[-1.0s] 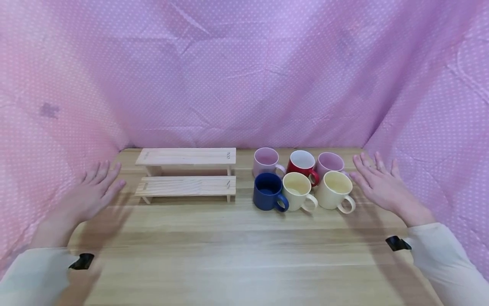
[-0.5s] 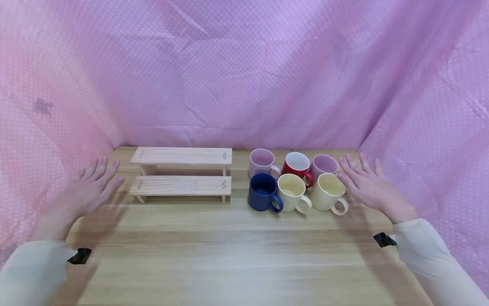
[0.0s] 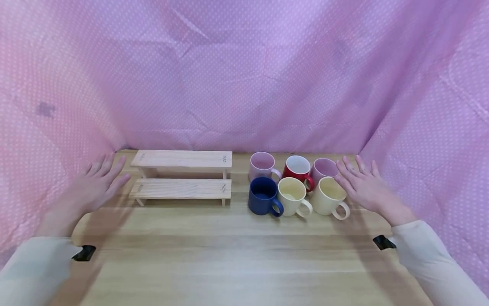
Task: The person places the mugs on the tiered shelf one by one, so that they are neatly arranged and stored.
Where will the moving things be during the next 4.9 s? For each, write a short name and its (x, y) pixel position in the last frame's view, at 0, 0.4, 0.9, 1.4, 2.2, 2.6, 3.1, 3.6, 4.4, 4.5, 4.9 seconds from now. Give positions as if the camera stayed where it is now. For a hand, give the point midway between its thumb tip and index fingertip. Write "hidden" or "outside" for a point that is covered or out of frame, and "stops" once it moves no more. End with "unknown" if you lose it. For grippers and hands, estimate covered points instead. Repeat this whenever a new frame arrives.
pale yellow mug: (329, 196) (329, 196) (329, 196) (329, 196) (329, 196) (329, 194) (329, 194) (331, 194) (327, 175) (321, 172) (301, 166)
left hand: (119, 167) (127, 173) (132, 188) (136, 185) (135, 186) (135, 186) stops
right hand: (338, 171) (341, 172) (353, 194) (343, 205) (340, 209) (339, 208) (338, 207) (343, 206) (347, 187) (342, 184) (319, 175)

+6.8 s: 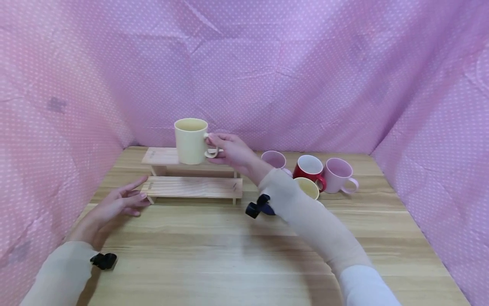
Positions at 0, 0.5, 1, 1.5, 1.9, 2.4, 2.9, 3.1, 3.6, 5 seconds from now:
pale yellow mug: (192, 141) (167, 141) (154, 142) stops
right hand: (204, 139) (174, 141) (160, 144) (161, 145) (163, 146) (181, 155) (225, 151) (250, 154) (306, 168) (317, 211)

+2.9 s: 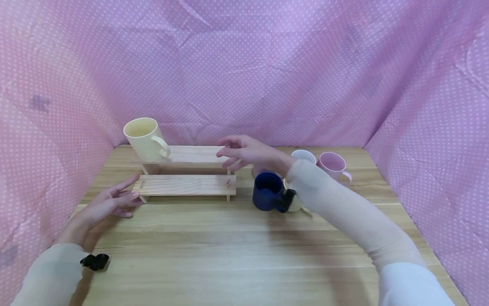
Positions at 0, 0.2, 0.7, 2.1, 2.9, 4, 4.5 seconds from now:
pale yellow mug: (295, 202) (295, 202) (295, 202) (295, 202) (304, 189) (306, 191) (310, 190)
right hand: (216, 148) (242, 151) (299, 164) (311, 205) (309, 207) (309, 204) (314, 203)

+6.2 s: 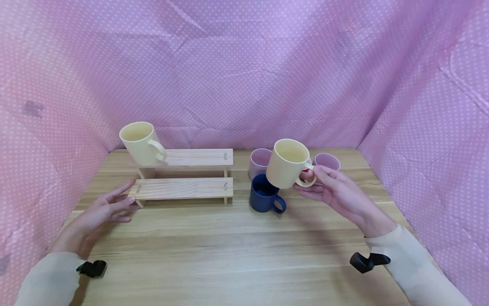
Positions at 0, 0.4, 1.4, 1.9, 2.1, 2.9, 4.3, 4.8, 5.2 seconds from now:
pale yellow mug: (287, 163) (263, 154) (194, 139) (179, 141) stops
right hand: (309, 176) (284, 165) (206, 144) (189, 145) (187, 146) (188, 147) (208, 150) (258, 149) (285, 162)

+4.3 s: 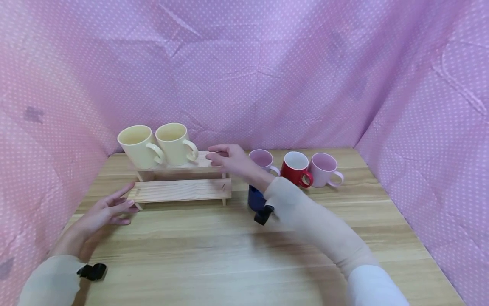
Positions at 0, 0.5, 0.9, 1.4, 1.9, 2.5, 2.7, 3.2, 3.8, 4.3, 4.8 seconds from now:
right hand: (205, 153) (255, 151) (282, 163) (284, 186) (278, 202) (275, 205) (276, 206) (273, 207) stops

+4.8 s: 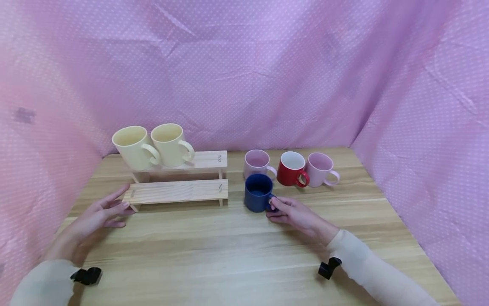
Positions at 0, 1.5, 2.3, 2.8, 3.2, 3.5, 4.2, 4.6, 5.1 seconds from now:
dark blue mug: (258, 193) (220, 143) (205, 144) stops
right hand: (269, 205) (231, 155) (217, 152) (218, 154) (219, 158) (223, 160) (256, 176) (289, 174) (334, 169)

